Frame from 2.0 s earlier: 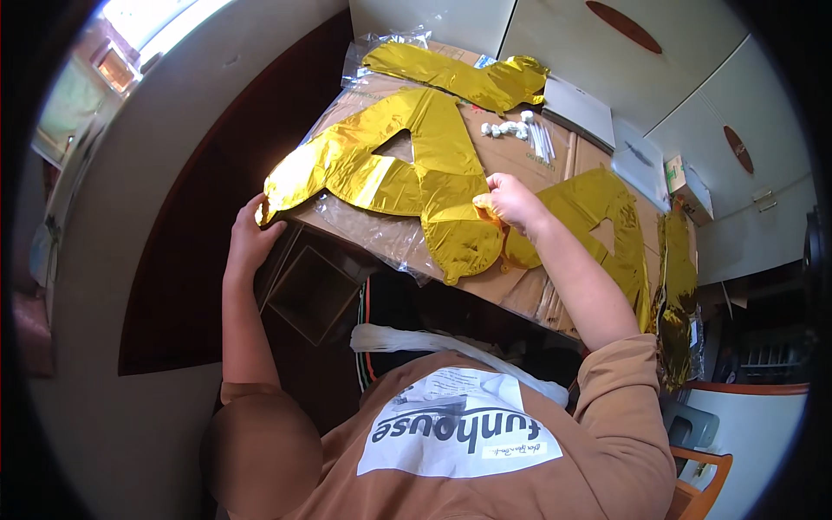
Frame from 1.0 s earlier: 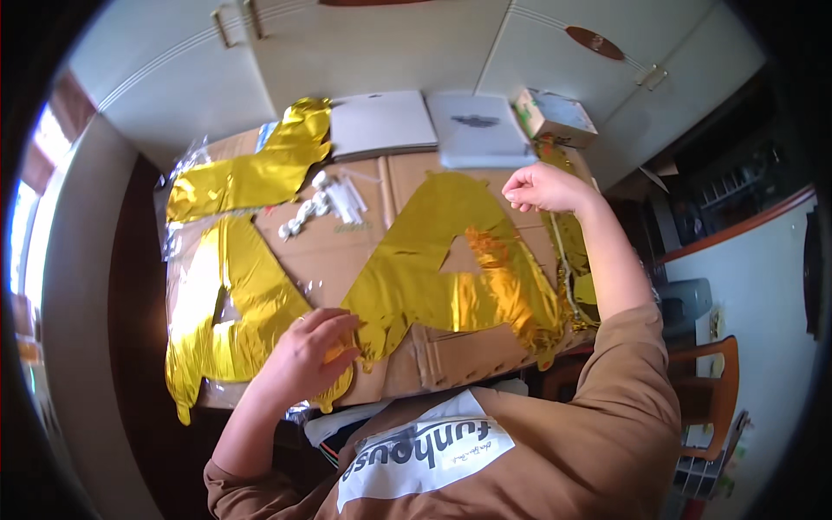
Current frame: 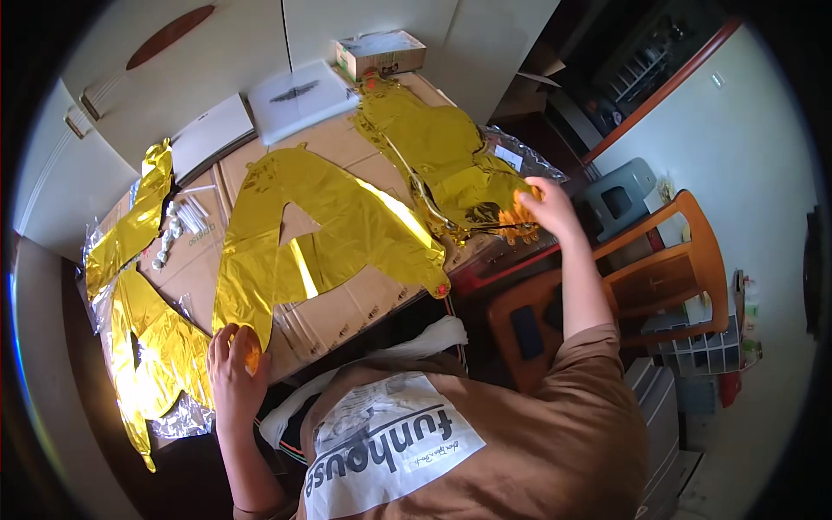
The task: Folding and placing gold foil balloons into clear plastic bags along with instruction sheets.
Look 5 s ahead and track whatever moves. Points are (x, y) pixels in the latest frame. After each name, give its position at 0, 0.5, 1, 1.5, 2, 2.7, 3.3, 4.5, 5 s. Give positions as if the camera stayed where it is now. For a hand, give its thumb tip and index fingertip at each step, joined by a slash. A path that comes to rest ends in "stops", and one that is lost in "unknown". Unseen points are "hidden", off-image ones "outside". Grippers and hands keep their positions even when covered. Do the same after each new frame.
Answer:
gold foil letter A balloon: (150, 364) (150, 364) (150, 364) (150, 364) (167, 368) (150, 369) stops
gold foil letter Y balloon: (442, 156) (442, 156) (442, 156) (442, 156) (442, 156) (442, 156) (442, 156) (608, 149) (702, 218)
left hand: (261, 360)/(244, 331) (266, 376)/(250, 357) (272, 393)/(269, 374) (162, 440)/(136, 443) (147, 441)/(142, 452) (207, 386)/(187, 371) (243, 339)/(234, 317) (401, 158)/(394, 112) (415, 158)/(399, 119)
right hand: (520, 194)/(527, 180) (466, 195)/(466, 176) (332, 217)/(324, 194) (283, 222)/(270, 197) (205, 350)/(184, 323) (308, 209)/(308, 201) (389, 120)/(400, 122) (707, 115)/(696, 95) (742, 193)/(739, 185)

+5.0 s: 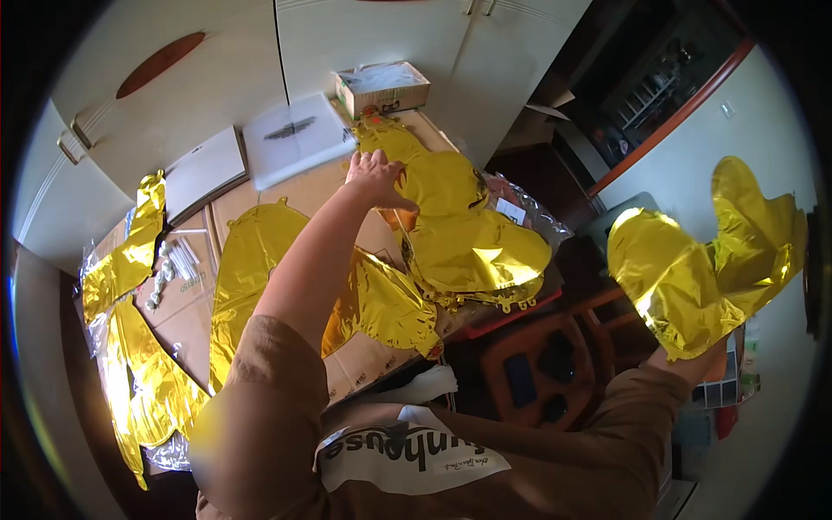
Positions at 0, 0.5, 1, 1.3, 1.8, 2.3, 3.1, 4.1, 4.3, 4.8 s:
gold foil letter Y balloon: (709, 273) (387, 240) (292, 303) (286, 300) (287, 292) stops
gold foil letter Y balloon: (130, 257) (130, 257) (130, 257) (130, 257) (130, 257) (130, 257) (131, 259) (144, 241) (136, 223) hidden
left hand: (415, 210)/(400, 163) (368, 250)/(377, 229) (277, 361)/(247, 321) (275, 372)/(250, 338) (157, 245)/(151, 234) (167, 226)/(169, 220) (165, 228)/(168, 221) (137, 216)/(138, 217) (109, 220)/(104, 218) unknown
right hand: (752, 253)/(749, 243) (335, 130)/(344, 131) (255, 222)/(265, 209) (259, 239)/(261, 215) (231, 220)/(235, 209) (177, 207)/(176, 206) (177, 208)/(174, 210) (158, 227)/(160, 224) (159, 241)/(161, 238) (127, 230)/(123, 211)

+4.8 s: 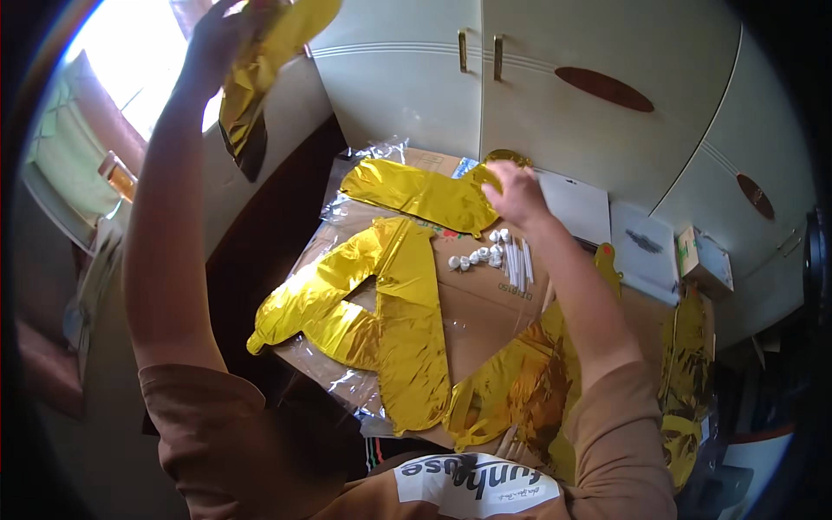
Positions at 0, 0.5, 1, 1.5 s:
gold foil letter Y balloon: (266, 65) (568, 229) (696, 379) (657, 430)
left hand: (242, 18)/outside (660, 163)/(654, 66) (515, 360)/(562, 368) (630, 286)/(627, 282)
right hand: (478, 187)/(482, 167) (650, 241)/(612, 120) (759, 283)/(749, 249) (679, 496)/(685, 494)

